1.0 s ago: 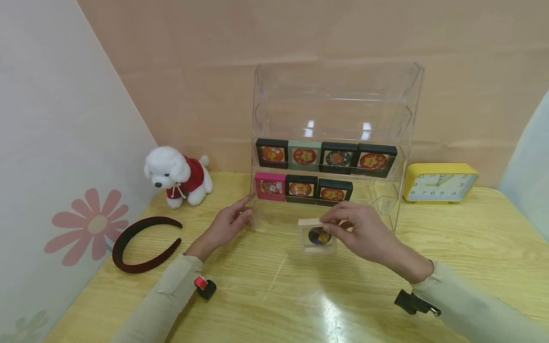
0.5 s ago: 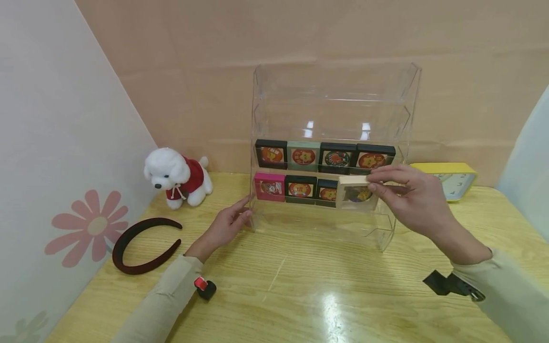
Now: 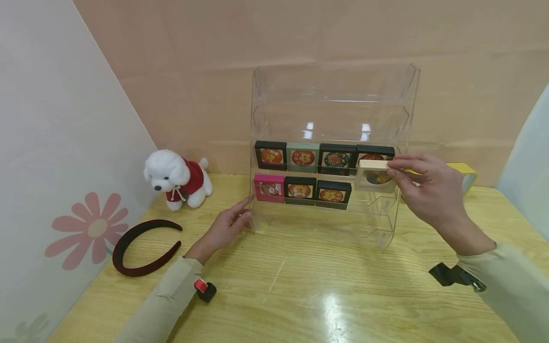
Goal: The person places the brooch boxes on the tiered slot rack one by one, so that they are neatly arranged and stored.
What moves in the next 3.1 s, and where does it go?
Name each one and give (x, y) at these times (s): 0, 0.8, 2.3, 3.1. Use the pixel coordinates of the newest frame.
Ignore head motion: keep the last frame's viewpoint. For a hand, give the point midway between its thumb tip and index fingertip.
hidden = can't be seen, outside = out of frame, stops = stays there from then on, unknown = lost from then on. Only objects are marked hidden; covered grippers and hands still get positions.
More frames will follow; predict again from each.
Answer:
beige brooch box: (376, 176) (369, 185) (366, 195) (366, 197)
right hand: (398, 169) (387, 178) (382, 192) (379, 196)

